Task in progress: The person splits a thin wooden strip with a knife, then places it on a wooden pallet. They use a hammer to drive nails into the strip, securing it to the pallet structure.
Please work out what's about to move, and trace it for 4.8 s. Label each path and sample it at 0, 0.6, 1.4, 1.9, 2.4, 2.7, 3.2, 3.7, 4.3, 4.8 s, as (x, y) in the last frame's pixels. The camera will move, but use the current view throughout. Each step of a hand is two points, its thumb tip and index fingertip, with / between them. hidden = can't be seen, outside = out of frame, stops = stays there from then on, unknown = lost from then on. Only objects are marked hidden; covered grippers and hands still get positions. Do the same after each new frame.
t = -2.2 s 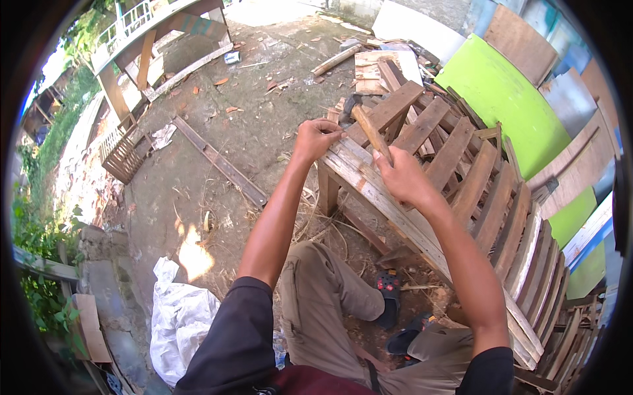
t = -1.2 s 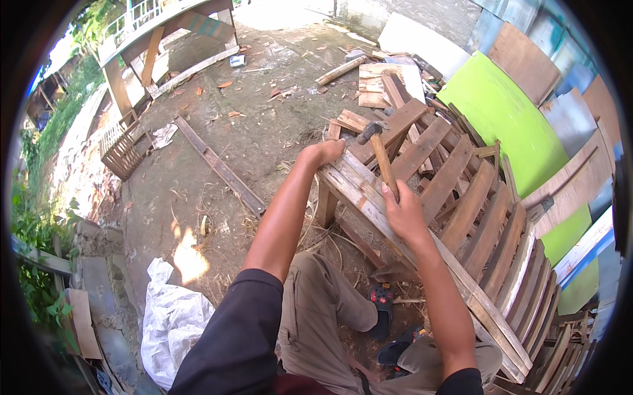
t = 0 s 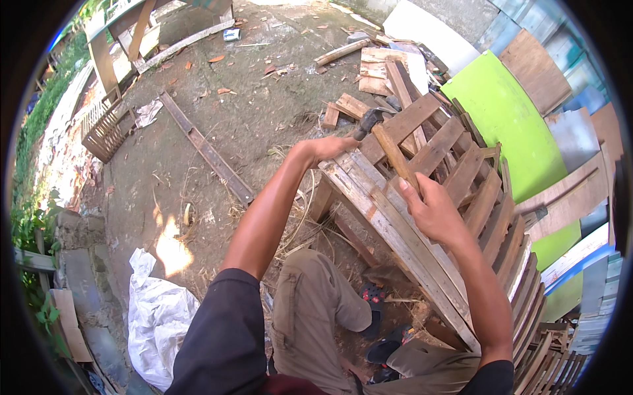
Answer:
claw hammer with wooden handle: (391, 151) (419, 134) (399, 148) (406, 153) (382, 164) (372, 173) (416, 165) (414, 170) (449, 314) (438, 316)
left hand: (366, 144)/(354, 148) (359, 142)/(351, 145) (365, 140)/(354, 142) (362, 140)/(356, 141) (356, 139)/(356, 141) (355, 137)/(348, 137) (357, 136)/(346, 141) (362, 160)/(362, 154) (426, 284)/(431, 281) (418, 285)/(431, 282)
right hand: (403, 180)/(409, 188) (418, 167)/(418, 186) (405, 174)/(402, 194) (414, 177)/(412, 194) (390, 187)/(391, 203) (380, 200)/(381, 214) (409, 186)/(403, 203) (404, 188)/(397, 200) (428, 334)/(422, 338) (418, 340)/(417, 342)

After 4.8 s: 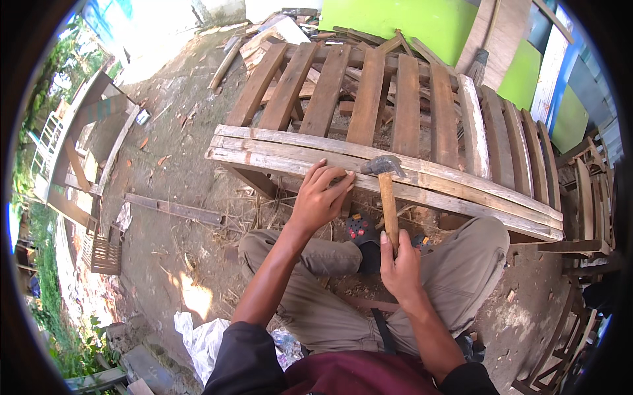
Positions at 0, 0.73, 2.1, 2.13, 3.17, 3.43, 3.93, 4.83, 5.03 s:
claw hammer with wooden handle: (389, 202) (386, 203) (386, 200) (388, 197) (394, 188) (392, 187) (396, 195) (396, 194) (391, 196)
right hand: (383, 237)/(390, 241) (391, 242)/(399, 239) (394, 237)/(403, 235) (395, 236)/(403, 234) (398, 229)/(408, 229) (397, 229)/(408, 228) (398, 235)/(409, 234) stops

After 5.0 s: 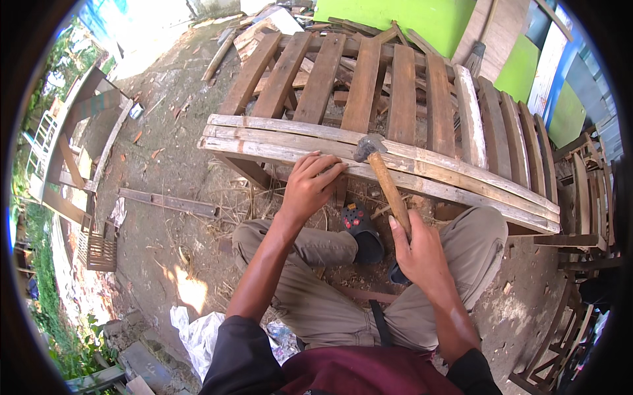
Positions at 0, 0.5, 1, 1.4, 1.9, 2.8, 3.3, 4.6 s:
claw hammer with wooden handle: (387, 184) (387, 185) (408, 175) (351, 88) (251, 87) (259, 90) stops
small metal nail: hidden hidden hidden (233, 162) (181, 155) (214, 123) (215, 123) (220, 122)
left hand: (337, 179)/(343, 165) (339, 177)/(343, 165) (347, 164)/(344, 160) (235, 167)/(235, 166) (173, 168)/(176, 160) (214, 123)/(212, 123) (215, 125)/(212, 122) (221, 125)/(216, 121)
right hand: (394, 221)/(403, 223) (398, 222)/(407, 220) (408, 218)/(412, 225) (358, 144)/(367, 146) (262, 109)/(274, 103) (267, 113)/(273, 117) stops

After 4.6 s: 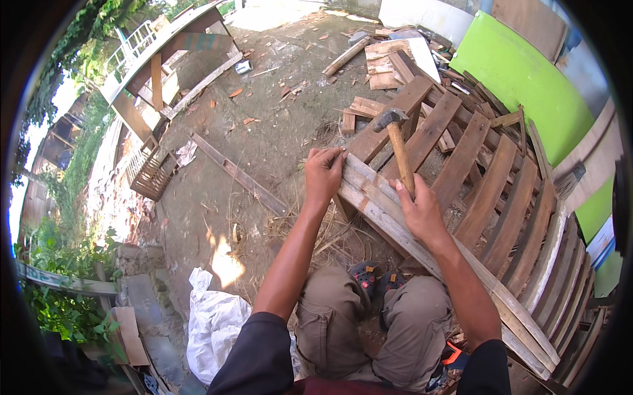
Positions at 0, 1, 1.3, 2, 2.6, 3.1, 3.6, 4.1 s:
claw hammer with wooden handle: (400, 149) (368, 147) (380, 144) (379, 143) (377, 145) (372, 161) (386, 137) (378, 158)
right hand: (398, 182)/(402, 184) (381, 184)/(392, 185) (386, 179)/(396, 182) (383, 174)/(392, 178) (385, 177)/(395, 180) (384, 183)/(395, 186) (387, 173)/(397, 180) (387, 176)/(393, 192)

